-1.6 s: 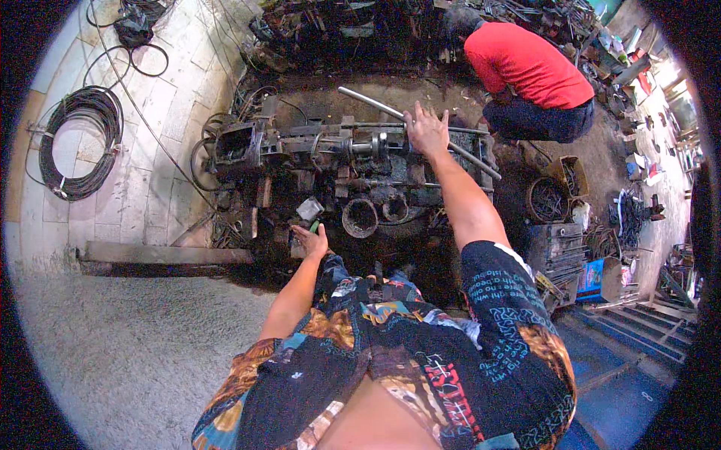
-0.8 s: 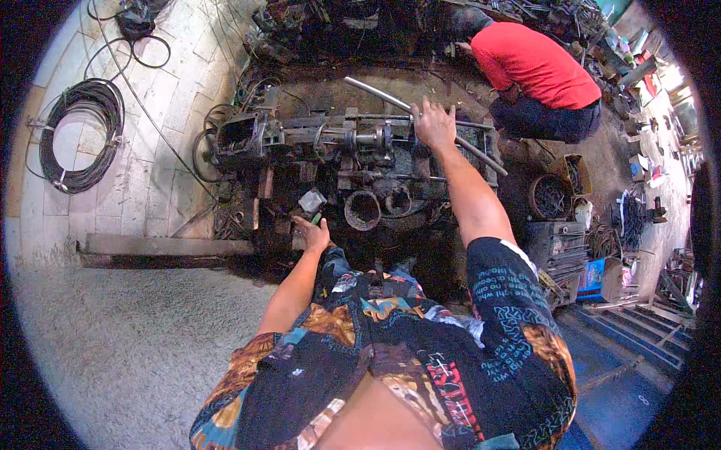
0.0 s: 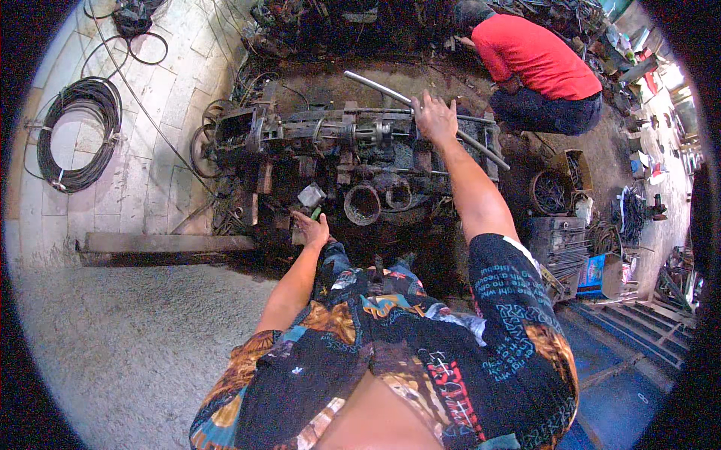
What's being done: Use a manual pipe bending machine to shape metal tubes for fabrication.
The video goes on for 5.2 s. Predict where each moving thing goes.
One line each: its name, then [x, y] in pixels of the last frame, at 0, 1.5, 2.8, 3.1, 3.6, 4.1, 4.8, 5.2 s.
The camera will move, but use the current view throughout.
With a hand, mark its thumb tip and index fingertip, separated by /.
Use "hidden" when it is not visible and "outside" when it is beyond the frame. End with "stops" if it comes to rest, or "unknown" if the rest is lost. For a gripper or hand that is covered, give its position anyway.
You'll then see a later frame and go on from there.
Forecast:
right hand: [415, 102]/[428, 91] [417, 101]/[431, 97] [420, 100]/[434, 106] [422, 100]/[436, 105] stops

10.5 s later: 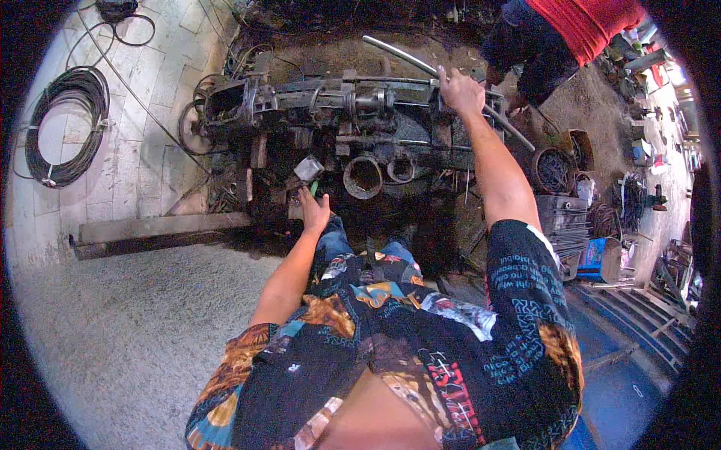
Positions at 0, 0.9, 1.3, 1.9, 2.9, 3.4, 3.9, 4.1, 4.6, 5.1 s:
right hand: [440, 69]/[454, 78] [443, 69]/[457, 81] [444, 69]/[457, 80] [450, 71]/[462, 79] [445, 75]/[456, 79] [439, 74]/[454, 84] [444, 80]/[455, 79] [458, 90]/[466, 87] [479, 107]/[491, 99] [478, 108]/[490, 100]

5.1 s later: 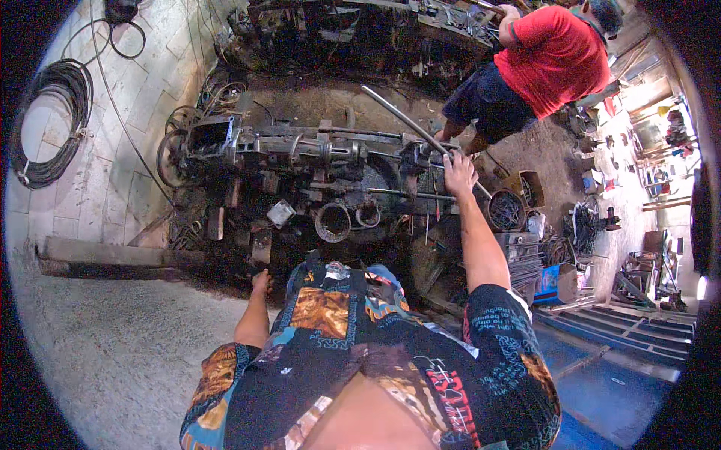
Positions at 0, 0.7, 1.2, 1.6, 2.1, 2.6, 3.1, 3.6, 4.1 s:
long steel handle bar: [434, 139] [423, 137] [421, 141] [420, 142] [419, 145] [410, 149] [403, 145] [428, 148] [421, 141]
left hand: [266, 266]/[269, 272] [335, 120]/[330, 110] [383, 126]/[368, 107] [388, 126]/[372, 108] [391, 141]/[363, 128] [389, 163]/[358, 169] [302, 150]/[292, 143] [261, 201]/[252, 194] [268, 202]/[260, 198]
right hand: [444, 158]/[455, 151] [471, 175]/[465, 173] [470, 187]/[472, 184] [483, 187]/[475, 186] [487, 184]/[481, 186] [450, 142]/[457, 142] [454, 124]/[457, 133] [384, 108]/[386, 116] [419, 137]/[428, 155]

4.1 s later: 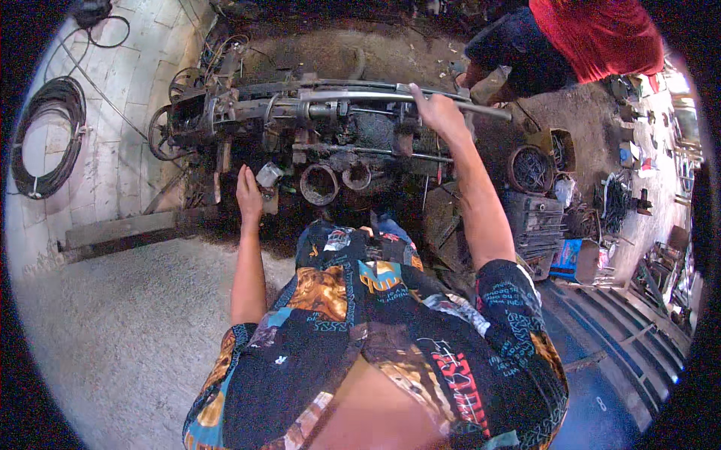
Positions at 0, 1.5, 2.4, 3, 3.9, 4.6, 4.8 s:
dirty gray rag: [463, 94] [470, 111] [416, 114] [435, 129] [459, 217] [456, 200] [454, 200]
thin metal rod: hidden hidden hidden [422, 121] [467, 202] hidden hidden
left hand: [249, 171]/[244, 165] [243, 204]/[236, 198] [249, 227]/[241, 223] [248, 241]/[240, 239] [257, 216]/[244, 208] [262, 237]/[245, 228] [270, 234]/[252, 226]
right hand: [408, 92]/[425, 111] [471, 109]/[476, 104] [417, 126]/[416, 115] [444, 132]/[441, 124] [465, 215]/[469, 210] [462, 201]/[465, 198] [461, 198]/[465, 195]

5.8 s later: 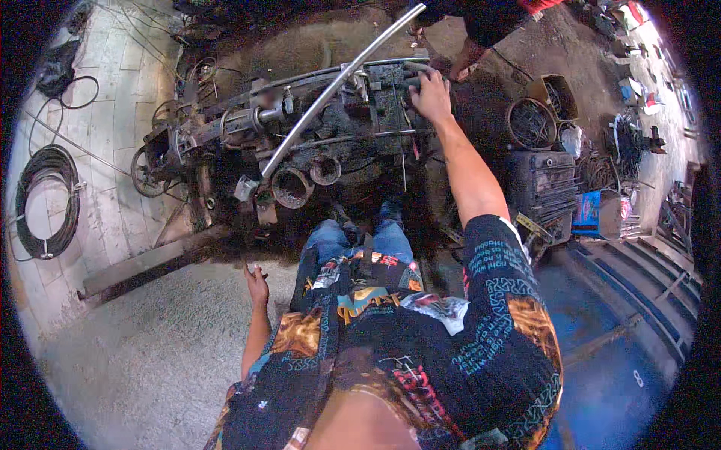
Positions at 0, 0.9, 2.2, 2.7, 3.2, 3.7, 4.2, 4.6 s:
left hand: [255, 265]/[245, 263] [320, 202]/[316, 193] [498, 181]/[495, 173] [493, 176]/[489, 168] [486, 178]/[481, 172] [481, 177]/[476, 171] stops
right hand: [415, 88]/[422, 73] [477, 206]/[479, 202] [536, 205]/[534, 207] [539, 208]/[546, 215] [538, 213]/[540, 216] [535, 206]/[540, 209] stops

